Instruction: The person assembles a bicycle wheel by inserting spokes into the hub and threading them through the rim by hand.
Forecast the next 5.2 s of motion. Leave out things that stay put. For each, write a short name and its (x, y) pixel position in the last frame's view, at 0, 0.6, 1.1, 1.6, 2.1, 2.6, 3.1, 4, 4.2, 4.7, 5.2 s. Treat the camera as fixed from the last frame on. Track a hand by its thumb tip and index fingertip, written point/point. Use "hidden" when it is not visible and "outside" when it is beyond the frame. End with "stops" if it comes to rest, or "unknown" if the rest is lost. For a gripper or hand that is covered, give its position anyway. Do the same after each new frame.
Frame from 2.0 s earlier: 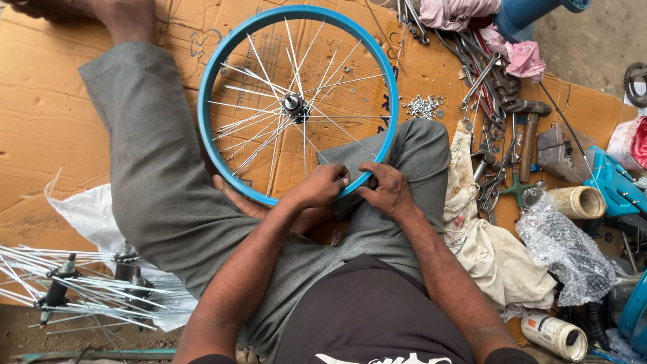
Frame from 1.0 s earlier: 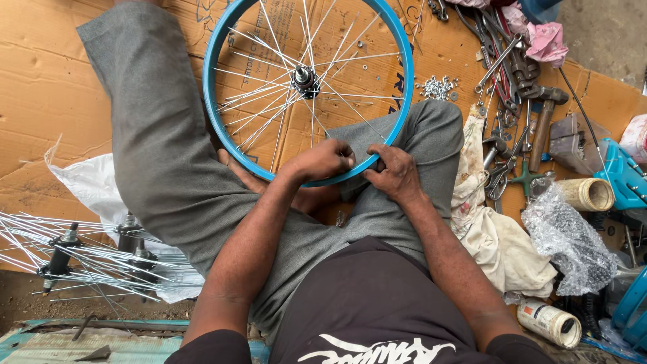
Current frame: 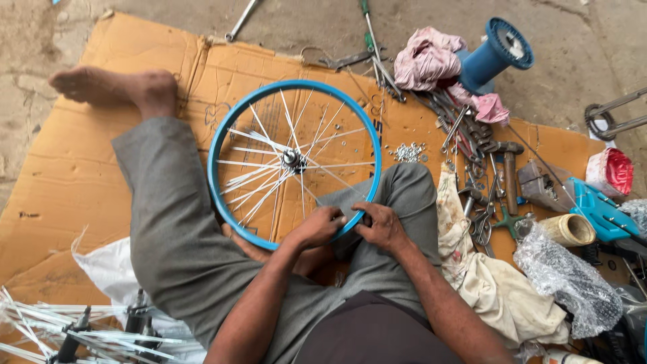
blue bicycle wheel with hub and spokes: (294, 165) (301, 165) (298, 159) (299, 162) (297, 158) (293, 129) (268, 152) (265, 140) stops
left hand: (345, 219)/(340, 221) (348, 222)/(340, 225) (346, 222)/(340, 215) (343, 224)/(342, 214) (333, 248)/(323, 232) (311, 180)/(299, 159) (276, 170)/(283, 167) (264, 165)/(259, 164) (262, 168)/(257, 164) (270, 169)/(259, 170) (262, 173)/(255, 172)
right hand: (357, 224)/(356, 207) (409, 141)/(406, 139) (360, 184)/(365, 181) (307, 172)/(293, 150) (311, 158)/(314, 162) (332, 147)/(333, 145) (283, 113)/(275, 114) (287, 164)/(284, 165) (310, 143)/(297, 145) (279, 161)/(276, 157) (295, 163)/(293, 157)

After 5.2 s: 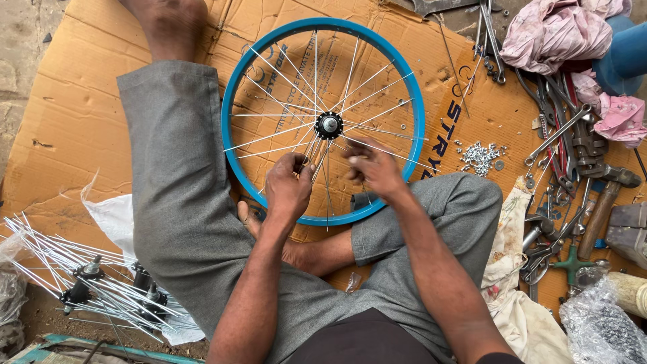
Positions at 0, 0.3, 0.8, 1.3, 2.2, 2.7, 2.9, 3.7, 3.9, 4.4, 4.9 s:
blue bicycle wheel with hub and spokes: (323, 122) (321, 123) (325, 125) (326, 122) (329, 130) (334, 136) (341, 154) (333, 163) (335, 159) (340, 152) (347, 163)
left hand: (311, 165)/(302, 159) (315, 170)/(304, 165) (314, 165)/(305, 167) (327, 175)/(296, 149) (345, 168)/(339, 166) (354, 207)/(338, 210) (360, 214)/(347, 221) (365, 217)/(358, 211) (367, 213)/(359, 203) (371, 214)/(364, 213) (392, 219)/(384, 217)
right hand: (354, 156)/(354, 145) (337, 150)/(334, 146) (357, 158)/(353, 154) (337, 175)/(341, 164) (350, 181)/(347, 179) (356, 193)/(353, 185) (365, 199)/(363, 192) (373, 215)/(375, 206) (385, 205)/(387, 193) (468, 158)/(472, 131) (483, 142)/(481, 134)

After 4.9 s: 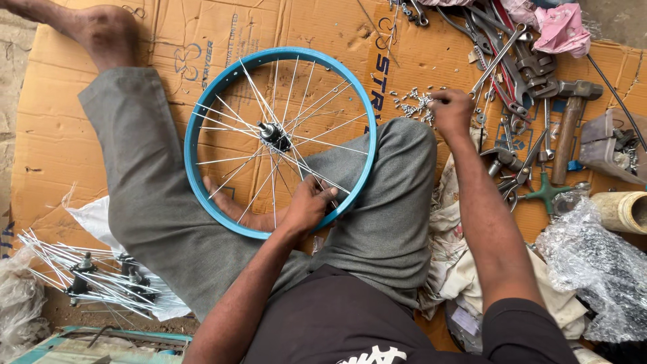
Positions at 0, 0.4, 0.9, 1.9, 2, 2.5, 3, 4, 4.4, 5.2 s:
blue bicycle wheel with hub and spokes: (280, 143) (280, 148) (276, 155) (270, 145) (270, 145) (268, 144) (266, 142) (272, 146) stops
handful of silver spoke nipples: (435, 102) (454, 123) (475, 130) (351, 211) (351, 211) (352, 208) hidden hidden hidden hidden
right hand: (434, 103)/(429, 96) (464, 102)/(457, 104) (479, 120)/(481, 114) (334, 212)/(338, 208) (334, 212)/(336, 210) (337, 206)/(339, 205) (341, 213)/(339, 209) (338, 210)/(345, 211) stops

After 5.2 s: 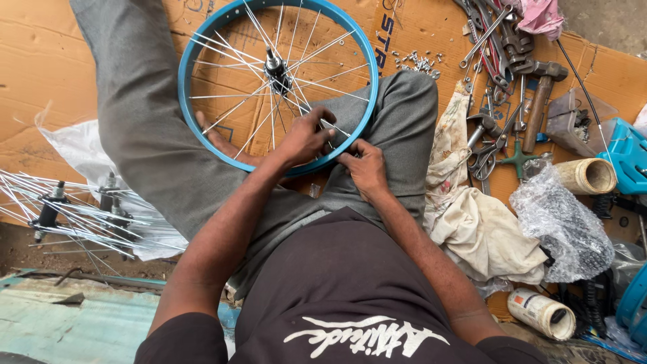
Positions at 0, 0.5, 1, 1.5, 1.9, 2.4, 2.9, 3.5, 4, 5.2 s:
blue bicycle wheel with hub and spokes: (278, 82) (274, 77) (266, 78) (264, 78) (263, 77) (267, 77) (267, 79) (276, 74) stops
left hand: (331, 130)/(329, 121) (330, 135)/(326, 138) (330, 137)/(328, 142) (329, 137)/(327, 140) (328, 134)/(327, 139) (330, 137)/(329, 138) (334, 134)/(331, 140) (329, 132)/(325, 134) (332, 139)/(327, 143) (307, 151)/(311, 149)
right hand: (337, 154)/(342, 154) (336, 152)/(338, 154) (335, 154)/(337, 153) (334, 150)/(335, 149) (334, 148)/(337, 147) (333, 146)/(338, 146) (333, 149)/(336, 146) (334, 146)/(338, 147) (332, 152)/(334, 149) (384, 149)/(382, 138)

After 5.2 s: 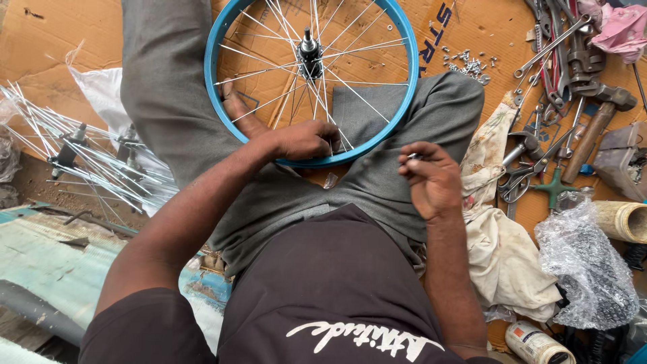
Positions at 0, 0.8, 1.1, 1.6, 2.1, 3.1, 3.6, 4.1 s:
handful of silver spoke nipples: (412, 160) (428, 163) (425, 162) (389, 125) (389, 124) hidden hidden hidden
left hand: (329, 150)/(334, 148) (338, 152)/(333, 152) (330, 150)/(324, 142) (330, 144)/(326, 139) (341, 146)/(333, 134) (359, 135)/(353, 140) (364, 136)/(358, 137) (362, 134)/(358, 135)
right hand: (408, 161)/(409, 150) (438, 146)/(436, 139) (433, 140)/(432, 136) (390, 101)/(390, 100) (389, 101)/(389, 100) (361, 147)/(367, 146) (367, 149)/(374, 148) (365, 148)/(373, 147)

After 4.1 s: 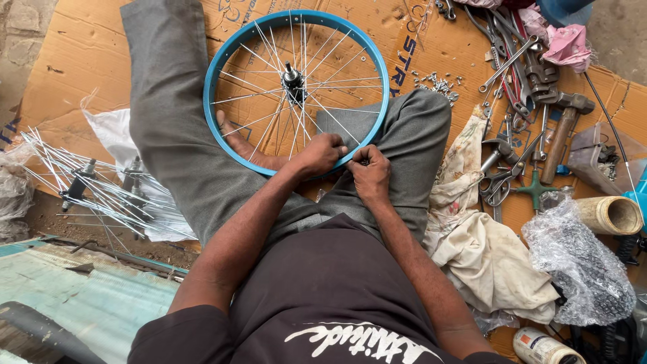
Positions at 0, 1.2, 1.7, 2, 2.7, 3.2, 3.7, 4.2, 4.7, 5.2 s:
blue bicycle wheel with hub and spokes: (295, 93) (293, 94) (293, 95) (291, 93) (297, 96) (296, 98) (293, 70) (289, 71) (283, 66) (295, 81)
handful of silver spoke nipples: hidden (365, 163) (365, 162) (365, 160) hidden hidden hidden (406, 97) (394, 83) (398, 95)
left hand: (345, 149)/(342, 151) (347, 149)/(341, 155) (343, 135)/(339, 148) (344, 148)/(341, 151) (295, 122)/(290, 114) (288, 99)/(284, 93) (264, 82)/(270, 67) (327, 73)/(318, 80) (312, 78)/(313, 70) (336, 105)/(336, 110)
right hand: (348, 161)/(355, 159) (348, 166)/(353, 147) (349, 166)/(352, 148) (350, 163)/(353, 146) (355, 156)/(355, 148) (350, 157)/(350, 147) (325, 173)/(325, 161) (407, 84)/(402, 77) (397, 68)/(393, 64) (396, 83)/(391, 76)

